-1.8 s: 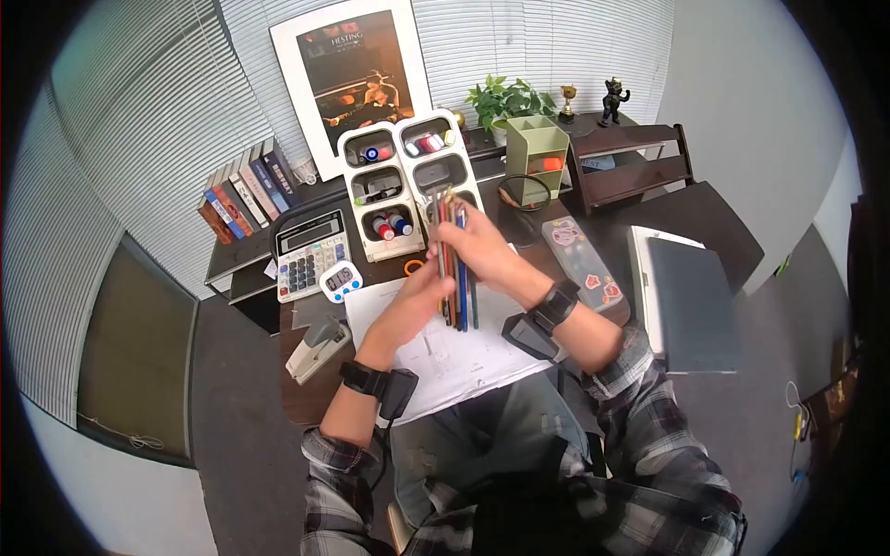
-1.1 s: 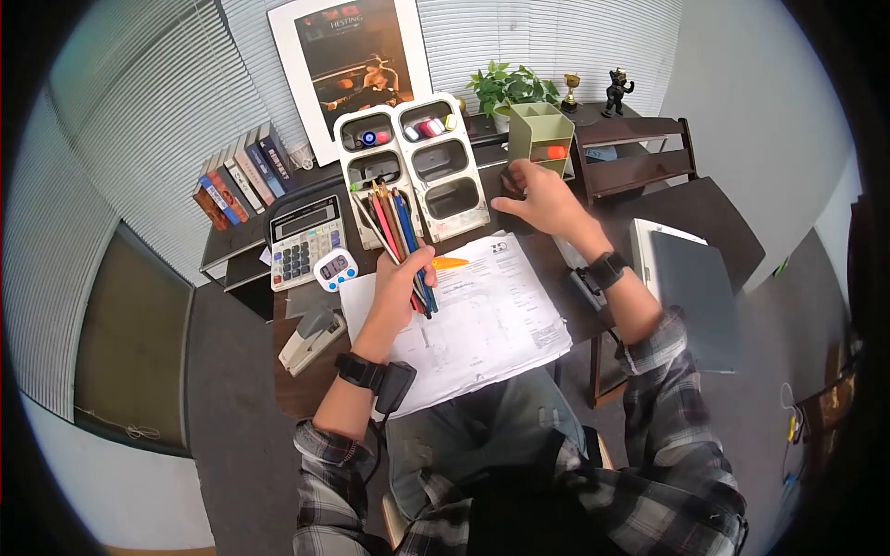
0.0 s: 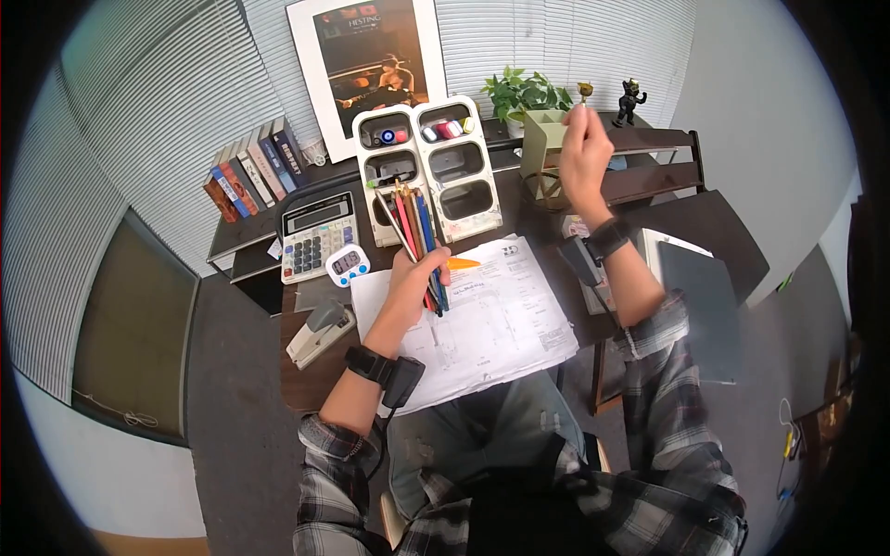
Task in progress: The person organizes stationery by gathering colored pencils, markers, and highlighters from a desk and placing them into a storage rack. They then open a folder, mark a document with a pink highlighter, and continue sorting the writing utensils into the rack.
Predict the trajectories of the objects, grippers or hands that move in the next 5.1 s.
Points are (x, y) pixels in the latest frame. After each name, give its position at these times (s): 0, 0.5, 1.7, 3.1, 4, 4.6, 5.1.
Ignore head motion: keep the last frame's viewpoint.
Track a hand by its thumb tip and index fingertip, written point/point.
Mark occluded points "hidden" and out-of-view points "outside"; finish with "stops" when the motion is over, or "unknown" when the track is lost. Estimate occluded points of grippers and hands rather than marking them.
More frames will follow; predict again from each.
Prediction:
bunch of colored pencils: (419, 247) (431, 253) (436, 255) (433, 257) (424, 254) stops
slim brown pen: (573, 188) (474, 261) (516, 206) (461, 162) (448, 170) stops
slim tan pen: hidden hidden hidden (458, 261) (447, 245) (482, 167) (461, 168)
left hand: (447, 251)/(442, 251) (455, 257)/(455, 252) (452, 250)/(460, 233) (453, 252)/(457, 240) (438, 240)/(445, 228) (436, 241)/(445, 238) (446, 242)/(450, 247)
right hand: (577, 109)/(566, 123) (465, 184)/(459, 204) (518, 157)/(515, 174) (480, 155)/(486, 143) (447, 223)/(452, 236) (515, 151)/(513, 151) (472, 177)/(474, 163)

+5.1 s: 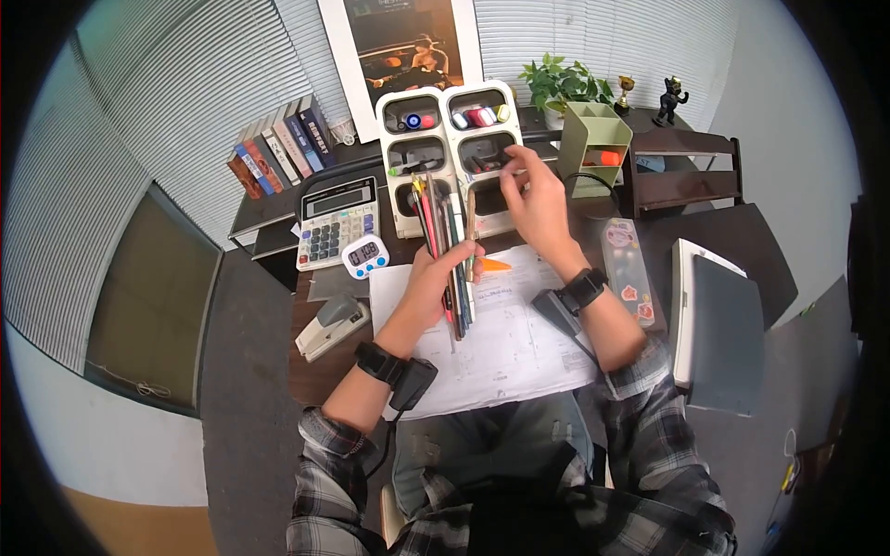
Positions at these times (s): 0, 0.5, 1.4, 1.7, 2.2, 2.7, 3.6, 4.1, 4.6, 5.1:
bunch of colored pencils: (446, 253) (444, 254) (447, 253) (447, 253) (437, 251) (436, 252) (455, 252) (449, 254) (433, 248) (422, 246)
slim wooden pen: (474, 236) (513, 167) (490, 164) (490, 164) (490, 164) hidden hidden hidden hidden hidden
white pen with blue end: (462, 252) (462, 253) (465, 249) (496, 216) (511, 185) (484, 213) hidden hidden (474, 205) (474, 205)
dark green pencil: hidden hidden hidden hidden hidden hidden (475, 259) (488, 239) (493, 204) (507, 195)
left hand: (471, 242)/(475, 247) (468, 237)/(474, 243) (473, 246)/(477, 247) (469, 238)/(472, 241) (460, 236)/(457, 240) (459, 237)/(456, 240) (483, 248)/(484, 256) (474, 239)/(476, 257) (458, 230)/(455, 250) (448, 227)/(449, 242)
right hand: (504, 172)/(507, 156) (547, 149)/(550, 145) (463, 225)/(465, 234) (515, 178)/(511, 185) (520, 182)/(526, 167) (495, 231)/(491, 211) (469, 216)/(482, 227) (500, 185)/(500, 201) (523, 201)/(530, 195) (524, 213)/(535, 211)

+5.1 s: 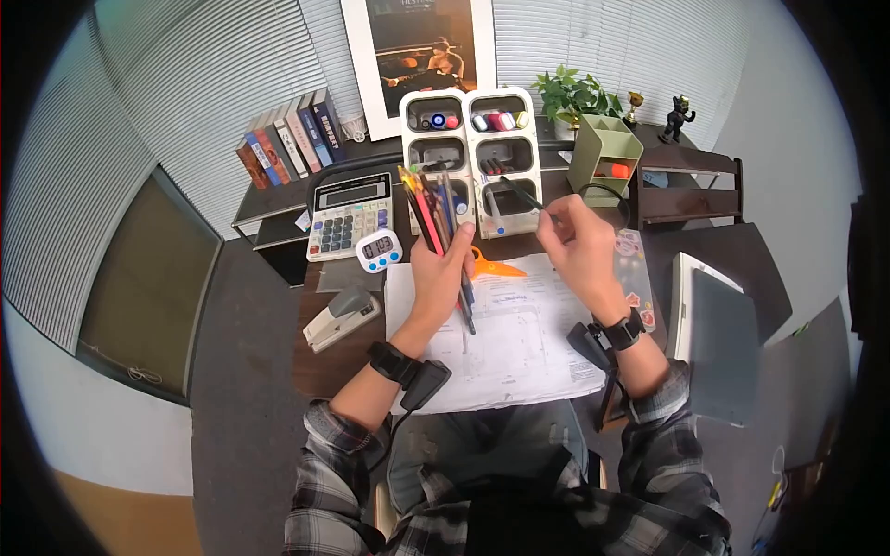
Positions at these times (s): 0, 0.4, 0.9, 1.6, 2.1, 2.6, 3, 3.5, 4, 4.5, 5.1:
bunch of colored pencils: (441, 242) (427, 238) (480, 241) (486, 259) (492, 265) (496, 263) (495, 265) (502, 264) stops
left hand: (468, 224)/(467, 240) (455, 222)/(452, 231) (503, 254)/(490, 257) (503, 250)/(507, 259) (509, 257)/(516, 262) (509, 253)/(517, 257) (510, 260)/(515, 258) (507, 264)/(511, 265) (510, 259)/(519, 260) stops
right hand: (542, 216)/(553, 215) (539, 223)/(549, 222) (534, 222)/(531, 208) (508, 237)/(507, 248) (512, 232)/(503, 242) (519, 229)/(507, 241) (504, 241)/(499, 249) (516, 227)/(510, 233) (510, 233)/(507, 241) stops

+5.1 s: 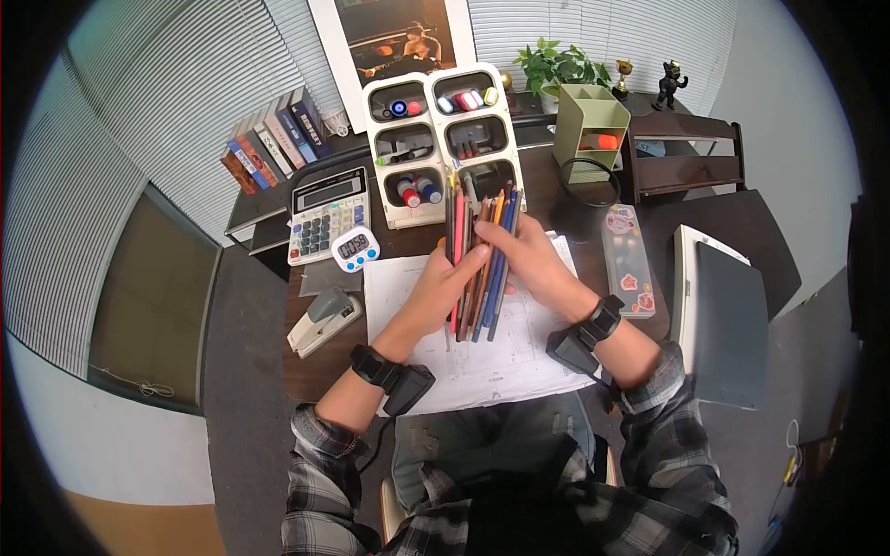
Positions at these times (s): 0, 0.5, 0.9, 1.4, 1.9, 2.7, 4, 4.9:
bunch of colored pencils: (481, 257) (480, 258) (481, 256) (483, 259) (491, 256) (494, 249) (489, 239) (499, 243)
left hand: (482, 244)/(497, 243) (486, 251)/(495, 248) (480, 243)/(490, 236) (489, 251)/(496, 249) (491, 251)/(493, 254) (480, 240)/(490, 239) (483, 248)/(482, 266) (479, 240)/(501, 268)
right hand: (484, 225)/(477, 232) (476, 230)/(473, 233) (487, 218)/(483, 228) (481, 226)/(475, 233) (500, 204)/(494, 211) (501, 205)/(498, 218) (474, 234)/(481, 240) (492, 215)/(494, 229)

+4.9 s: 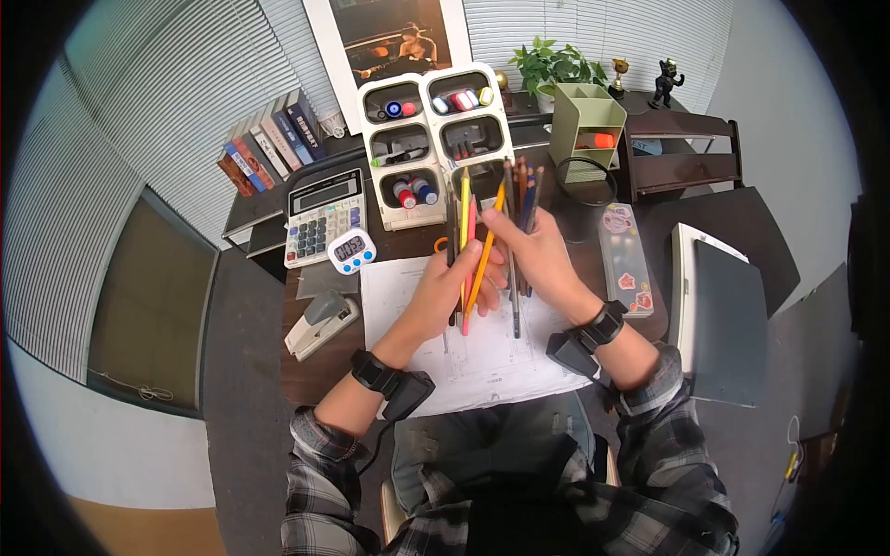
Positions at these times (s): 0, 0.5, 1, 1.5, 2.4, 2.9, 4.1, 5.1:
bunch of colored pencils: (495, 243) (499, 246) (503, 244) (505, 249) (502, 253) (511, 235) (453, 242) (419, 230)
left hand: (475, 241)/(498, 268) (486, 249)/(502, 269) (484, 250)/(503, 267) (485, 250)/(506, 270) (489, 260)/(509, 292) (515, 289)/(486, 250) (488, 266)/(485, 266) (458, 240)/(461, 233)
right hand: (488, 216)/(490, 230) (478, 231)/(483, 242) (493, 212)/(494, 215) (488, 216)/(492, 220) (481, 229)/(478, 229) (489, 217)/(487, 216) (470, 254)/(476, 207) (450, 288)/(455, 208)

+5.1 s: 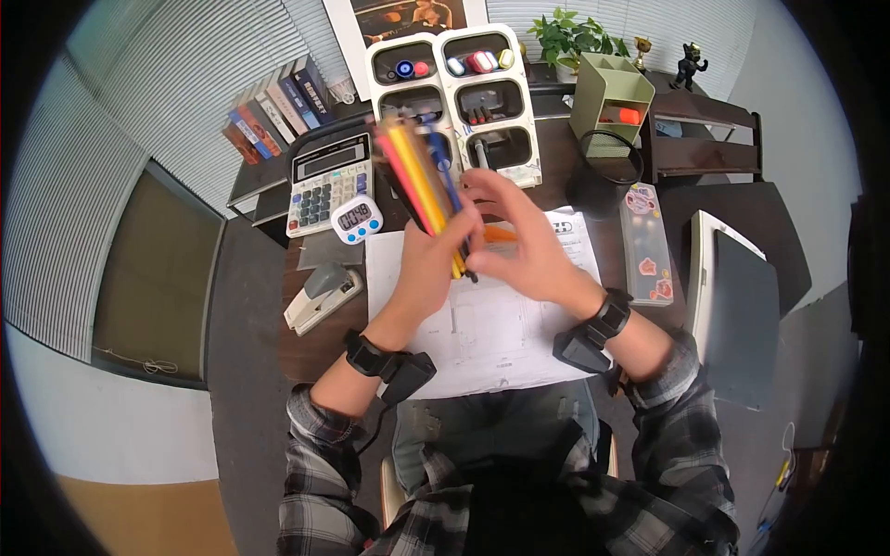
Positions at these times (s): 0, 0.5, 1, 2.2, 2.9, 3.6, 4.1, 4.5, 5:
bunch of colored pencils: (430, 199) (504, 222) (540, 272) (527, 182) (513, 169) (503, 172) stops
left hand: (473, 211)/(476, 203) (516, 271)/(510, 237) (522, 322)/(513, 305) (475, 215)/(478, 209) (476, 216)/(475, 208) (480, 215)/(479, 208) (516, 231)/(490, 209) (513, 227)/(495, 202) (499, 211)/(488, 209)
right hand: (462, 264)/(470, 175) (509, 260)/(518, 219) (526, 288)/(518, 267) (502, 181)/(518, 191) (506, 154)/(503, 167) (508, 149)/(491, 168) (512, 162)/(491, 176) (518, 165)/(494, 175) (521, 189)/(508, 194)

